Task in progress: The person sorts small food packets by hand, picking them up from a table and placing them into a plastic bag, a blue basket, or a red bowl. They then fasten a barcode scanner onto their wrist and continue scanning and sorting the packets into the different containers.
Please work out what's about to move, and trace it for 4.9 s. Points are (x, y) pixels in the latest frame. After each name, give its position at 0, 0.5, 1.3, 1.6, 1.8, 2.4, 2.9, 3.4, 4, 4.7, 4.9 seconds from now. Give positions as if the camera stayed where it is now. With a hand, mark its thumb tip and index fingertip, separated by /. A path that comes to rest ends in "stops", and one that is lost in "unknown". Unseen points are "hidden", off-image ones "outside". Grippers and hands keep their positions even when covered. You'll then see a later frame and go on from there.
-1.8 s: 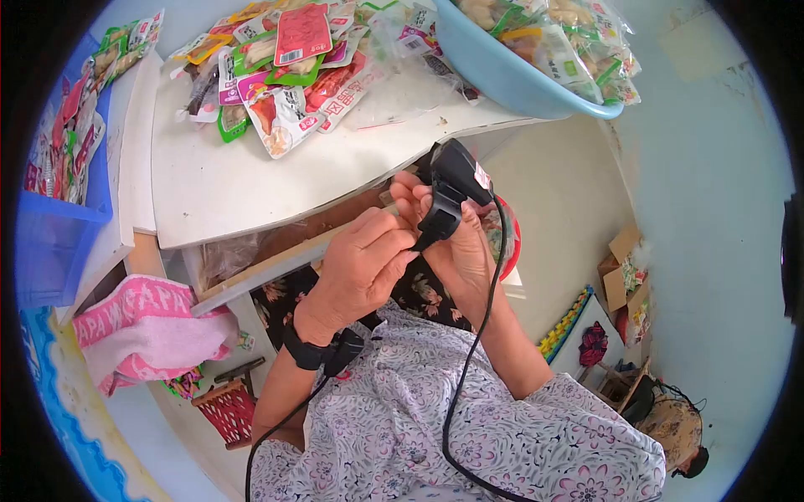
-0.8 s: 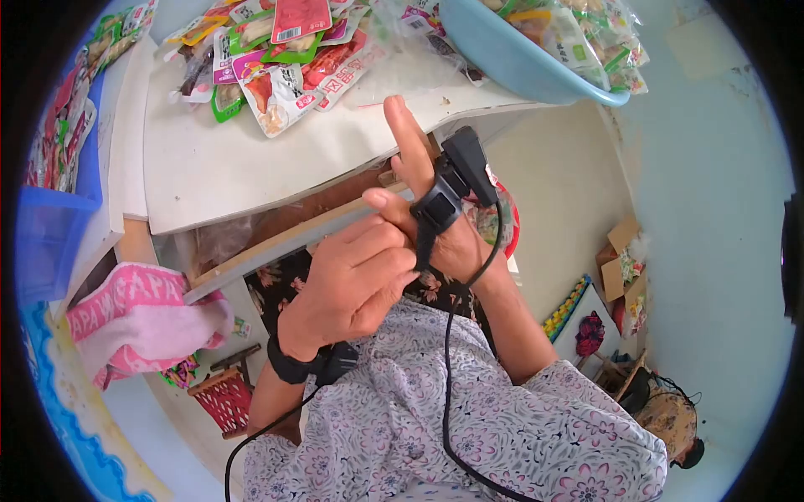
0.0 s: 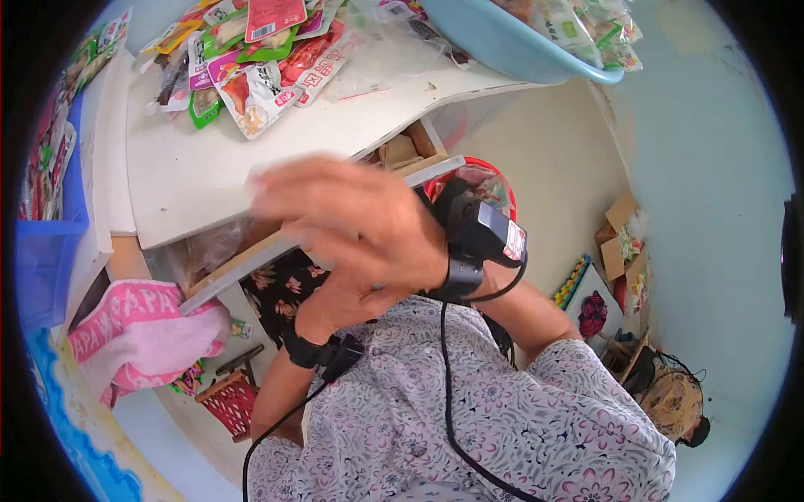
left hand: (407, 281)/(412, 265) (391, 268)/(412, 246) (447, 248)/(425, 263) (469, 328)/(456, 333) (467, 299)/(460, 292) (449, 320)/(439, 321) (408, 239)/(416, 246) (310, 388)/(328, 366) (463, 358)/(484, 321) (472, 349)/(504, 314) (434, 383)/(465, 325)
right hand: (297, 244)/(260, 206) (376, 347)/(366, 339) (344, 368)/(332, 361) (296, 338)/(288, 328) (317, 293)/(305, 284) (262, 294)/(253, 287) (275, 450)/(269, 437) outside (475, 232)/(480, 228) (466, 226)/(464, 210) (387, 281)/(387, 269)

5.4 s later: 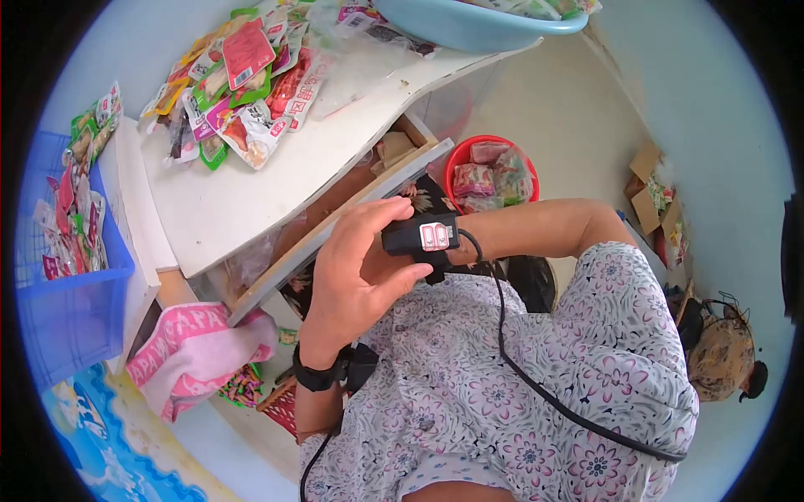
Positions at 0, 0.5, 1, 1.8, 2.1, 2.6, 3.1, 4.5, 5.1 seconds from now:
left hand: (417, 268)/(406, 202) (422, 259)/(418, 215) (428, 247)/(427, 200) (470, 158)/(388, 80) (470, 154)/(400, 80) (471, 160)/(408, 84) (485, 178)/(427, 103) (419, 188)/(401, 150) (415, 184)/(386, 147)
right hand: (370, 287)/(370, 279) (375, 278)/(377, 270) (380, 266)/(385, 259) (341, 131)/(345, 121) (345, 118)/(349, 105) (345, 120)/(349, 103) (352, 106)/(350, 98) (334, 40)/(316, 49) outside

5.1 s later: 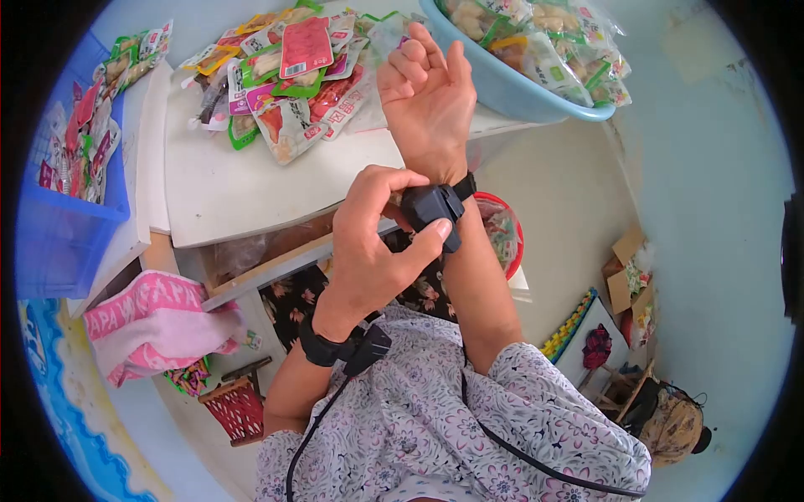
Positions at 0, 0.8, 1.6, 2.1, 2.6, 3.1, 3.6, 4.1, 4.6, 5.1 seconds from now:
clear plastic zip bag: (371, 98) (371, 98) (409, 81) (427, 57) (291, 141) (291, 160) (330, 171) (314, 185) (301, 202) (285, 190)
pile of colorful snack packets: (279, 78) (279, 78) (279, 78) (273, 60) (281, 49) (270, 59) stops
left hand: (441, 226)/(425, 185) (315, 209)/(312, 192) (286, 183)/(266, 145) (307, 124)/(313, 96) (265, 114)/(274, 83) (191, 188)/(164, 167) (230, 179)/(227, 177) (209, 203)/(176, 169) (196, 203)/(212, 204) (190, 194)/(204, 185)
right hand: (462, 42)/(423, 32) (362, 144)/(357, 142) (443, 55)/(435, 48) (504, 16)/(484, 6) (385, 93)/(367, 93) (360, 105)/(360, 102) (367, 112)/(356, 102) (370, 122)/(350, 105) (341, 121)/(343, 133) (334, 109)/(334, 108)

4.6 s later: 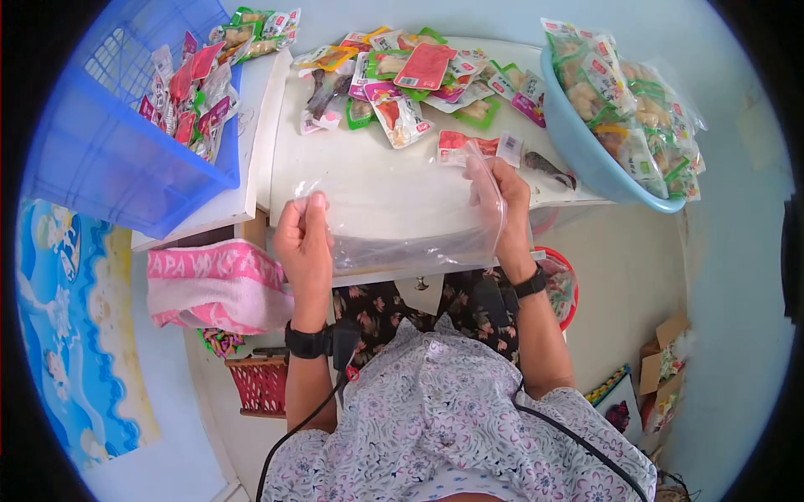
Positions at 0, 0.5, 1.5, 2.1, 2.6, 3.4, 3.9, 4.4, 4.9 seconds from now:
clear plastic zip bag: (402, 223) (389, 206) (354, 187) (361, 180) (359, 183) (361, 186) (405, 170) (381, 186) (359, 186)
long red and white snack packet: (471, 149) (471, 149) (477, 148) (466, 150) (462, 156) (471, 197) (455, 208) (396, 199) (351, 192)
left hand: (316, 198)/(329, 204) (310, 188)/(322, 182) (406, 207)/(385, 160) (453, 216)/(428, 171) (433, 203)/(423, 189) (410, 195)/(410, 192) (448, 209)/(453, 199) (431, 209)/(433, 200) (410, 198)/(411, 194)
right hand: (466, 169)/(463, 178) (460, 155)/(458, 152) (496, 164)/(507, 138) (480, 163)/(487, 141) (481, 164)/(488, 121) (494, 199)/(498, 182) (486, 200)/(478, 183) (452, 199)/(454, 196) (451, 149)/(445, 145)

